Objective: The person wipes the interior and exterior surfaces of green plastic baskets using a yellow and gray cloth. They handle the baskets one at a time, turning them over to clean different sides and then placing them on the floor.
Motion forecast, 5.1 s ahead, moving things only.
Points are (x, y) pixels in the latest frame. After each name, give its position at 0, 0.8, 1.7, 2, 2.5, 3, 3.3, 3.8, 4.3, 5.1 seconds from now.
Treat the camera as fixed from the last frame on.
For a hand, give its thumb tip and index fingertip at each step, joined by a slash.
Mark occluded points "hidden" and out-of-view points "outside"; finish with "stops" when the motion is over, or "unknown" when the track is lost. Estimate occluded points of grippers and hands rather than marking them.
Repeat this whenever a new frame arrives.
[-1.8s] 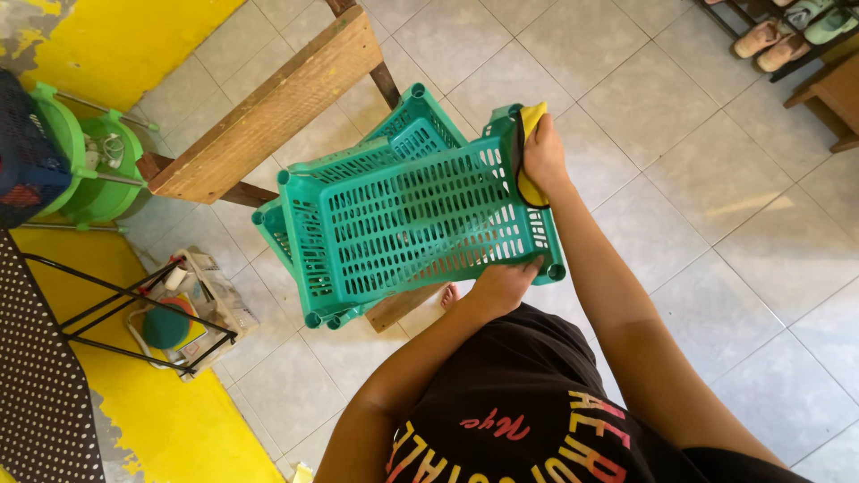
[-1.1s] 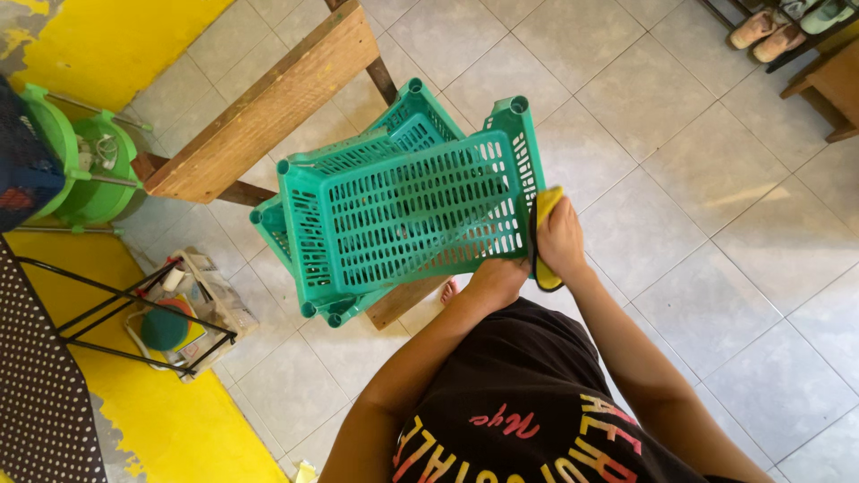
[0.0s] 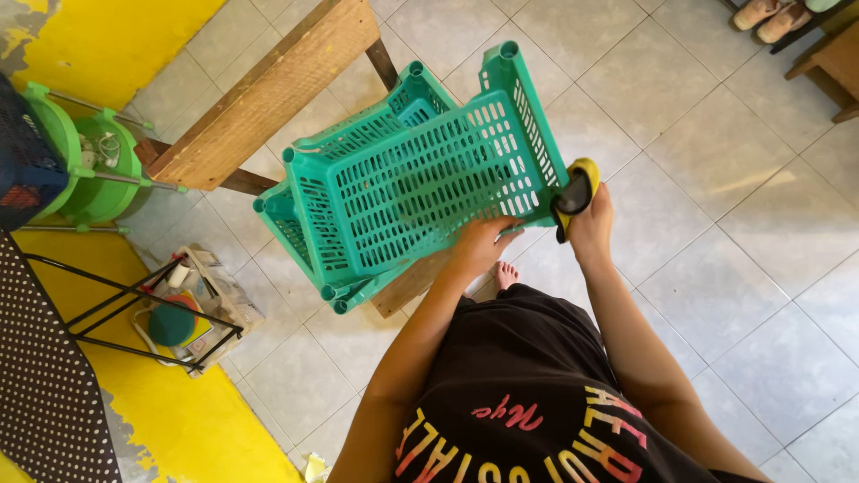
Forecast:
green plastic basket: (427, 190) (428, 194) (429, 177) (414, 178) (415, 149) (448, 112) (455, 135) (483, 158) (466, 160) (471, 168)
yellow and gray cloth: (576, 195) (583, 188) (617, 180) (550, 177) (517, 139) (530, 134) (531, 132) (471, 170) (469, 126) (567, 209)
left hand: (523, 232)/(523, 222) (512, 237)/(513, 219) (495, 214)/(498, 195) (475, 183)/(470, 189) (457, 142)/(431, 117) (367, 96)/(375, 90) (374, 134)/(384, 122) (409, 183)/(420, 167) (414, 188)/(425, 170) (421, 186)/(429, 171)
right hand: (577, 188)/(575, 179) (632, 162)/(610, 158) (674, 146)/(643, 136) (549, 162)/(581, 101) (543, 98)/(565, 59) (556, 97)/(574, 65) (549, 100)/(561, 72) (446, 188)/(445, 159) (458, 160)/(479, 130) (594, 121)/(604, 127)

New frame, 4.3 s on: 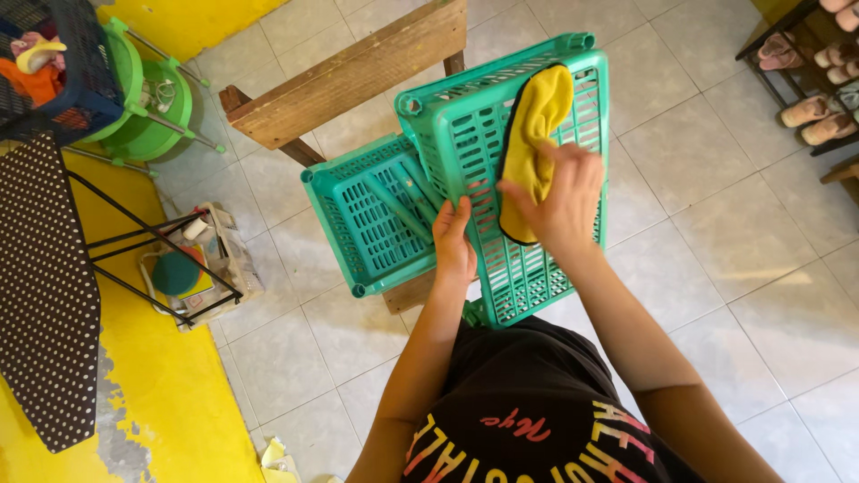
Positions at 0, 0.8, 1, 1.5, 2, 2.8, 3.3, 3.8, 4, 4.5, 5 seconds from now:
green plastic basket: (517, 181) (520, 189) (524, 189) (553, 182) (512, 187) (518, 184) (507, 182) (497, 164) (487, 172) (493, 147) (497, 155)
yellow and gray cloth: (534, 148) (609, 241) (624, 174) (531, 159) (544, 158) (525, 167) (580, 133) (552, 131) (562, 101) (515, 242) (530, 208)
left hand: (463, 199)/(474, 185) (469, 199)/(478, 186) (472, 198)/(482, 186) (499, 212)/(502, 191) (458, 196)/(470, 185) (456, 196)/(464, 184) (447, 191)/(458, 178) (425, 191)/(439, 181) (418, 187)/(431, 176) (407, 180)/(424, 171) (409, 183)/(425, 173)
right hand: (517, 177)/(544, 153) (649, 163)/(655, 171) (684, 164)/(654, 144) (493, 200)/(501, 155) (522, 200)/(520, 180) (496, 200)/(479, 176) (561, 162)/(544, 135) (558, 165)/(545, 146) (575, 140)/(568, 114) (481, 267)/(467, 256) (497, 226)/(483, 210)

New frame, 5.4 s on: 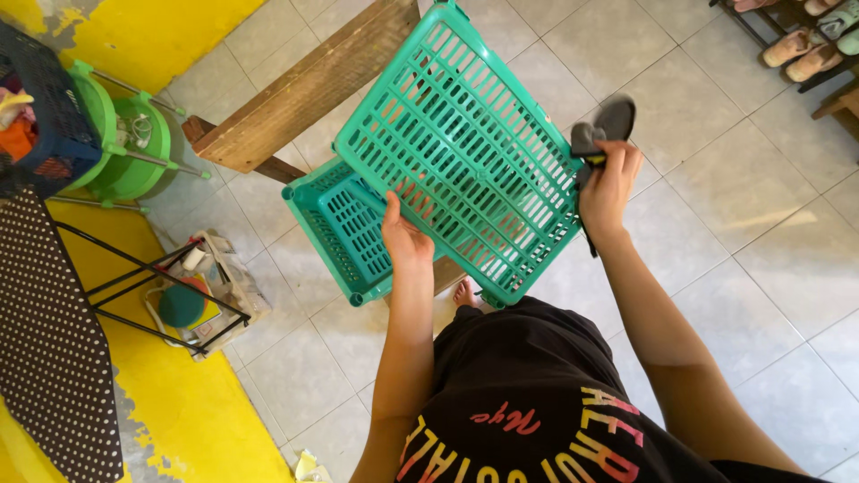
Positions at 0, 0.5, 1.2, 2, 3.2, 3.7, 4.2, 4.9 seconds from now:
green plastic basket: (463, 158) (529, 173) (666, 164) (637, 269) (686, 249) (692, 244) (627, 266) (599, 278)
yellow and gray cloth: (603, 134) (535, 194) (673, 223) (690, 320) (657, 351) (667, 351) (610, 327) (592, 321)
left hand: (387, 194)/(405, 180) (459, 198)/(472, 188) (633, 241)/(643, 237) (654, 312)/(685, 296) (638, 241)/(636, 219) (648, 225)/(645, 212) (576, 239)/(576, 243) (557, 255)/(557, 257)
right hand: (599, 177)/(594, 154) (548, 195)/(539, 175) (622, 204)/(722, 190) (683, 295)/(715, 303) (733, 346)/(697, 339) (724, 349)/(706, 342) (644, 324)/(637, 321) (614, 322)/(610, 319)

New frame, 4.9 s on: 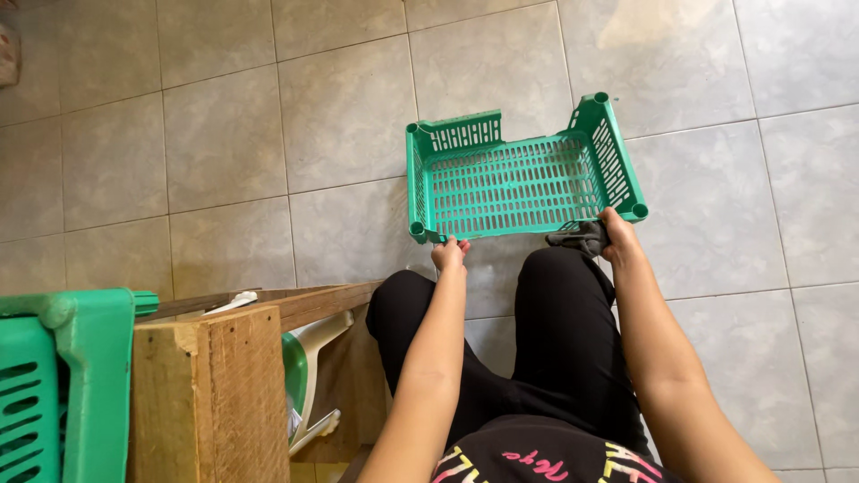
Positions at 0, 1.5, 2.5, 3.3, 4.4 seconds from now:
green plastic basket: (517, 184) (504, 184) (446, 130) stops
yellow and gray cloth: (580, 239) (576, 239) (558, 140) hidden outside
left hand: (451, 233)/(454, 232) (456, 232)/(442, 240) (452, 106)/(478, 127) unknown
right hand: (598, 206)/(591, 209) (563, 210)/(572, 213) (555, 96)/(586, 18) unknown

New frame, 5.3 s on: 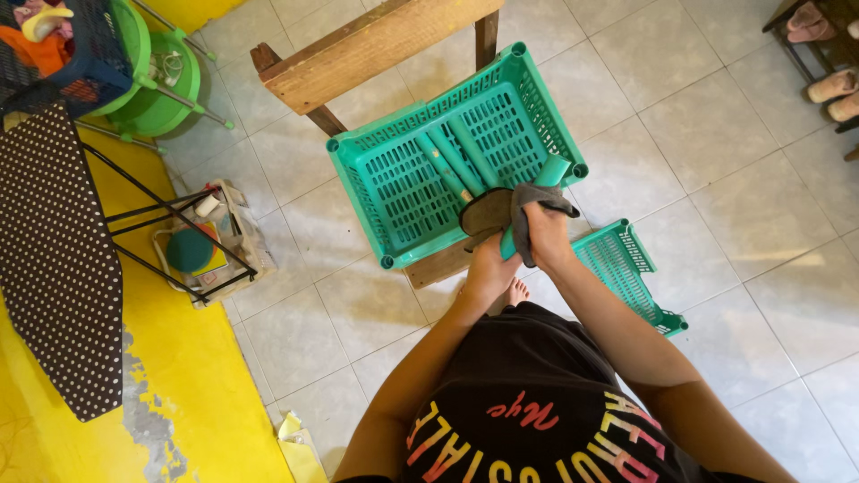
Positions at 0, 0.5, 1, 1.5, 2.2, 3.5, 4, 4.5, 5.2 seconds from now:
yellow and gray cloth: (517, 215) (512, 180) (512, 185) (510, 193) (501, 175) (501, 225) (489, 198) (461, 176) (464, 174)
green plastic tube: (533, 208) (508, 212) (511, 217) (508, 207) (516, 225) (457, 168) (415, 161) (406, 151) (402, 135)
green plastic tube with sticker marks: (444, 169) (444, 169) (444, 169) (444, 169) (444, 169) (444, 169) (444, 169) (444, 169) (430, 143)
left hand: (523, 247)/(514, 239) (510, 237)/(500, 231) (521, 257)/(506, 264) (494, 205)/(475, 212) (491, 185)/(489, 190) (472, 183)/(462, 176) (417, 153)/(413, 157) (419, 152)/(400, 155) (445, 156)/(428, 155)
right hand: (525, 192)/(525, 192) (538, 153)/(529, 150) (539, 155)/(516, 156) (524, 180)/(505, 187) (501, 207)/(505, 178) (505, 190)/(490, 182) (496, 167)/(481, 169) (476, 134)/(461, 138) (474, 139)/(459, 141)

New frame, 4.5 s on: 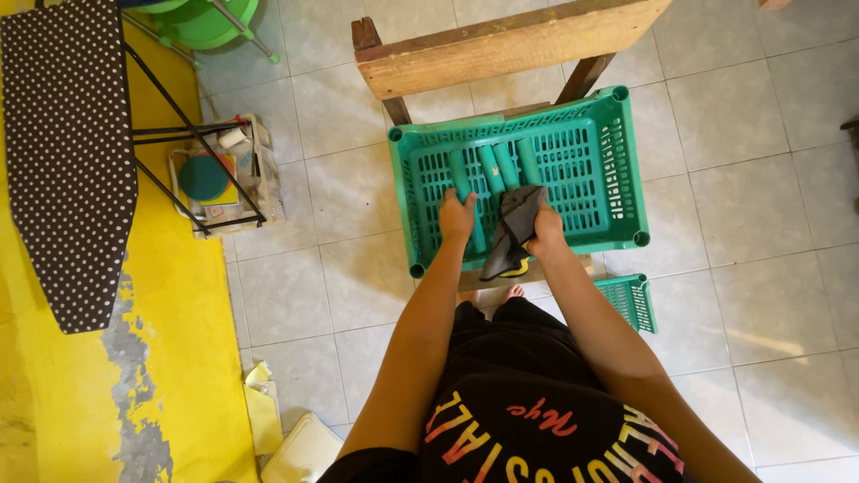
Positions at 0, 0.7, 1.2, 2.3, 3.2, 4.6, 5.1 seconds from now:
yellow and gray cloth: (513, 232) (516, 232) (548, 212) (547, 215) (538, 240) (528, 259) (530, 247)
green plastic tube with sticker marks: (494, 177) (487, 182) (526, 194) (553, 213) (539, 238) (456, 186) (450, 195)
left hand: (475, 194)/(454, 190) (500, 203)/(482, 197) (520, 223)/(510, 206) (542, 245)/(528, 239) (531, 193)/(540, 180) (457, 178)/(453, 183) (459, 198)/(434, 189)
right hand: (541, 195)/(523, 194) (536, 199)/(521, 196) (561, 214)/(540, 199) (562, 206)/(553, 194) (557, 208)/(525, 209) (537, 224)/(525, 223) (550, 214)/(535, 213)

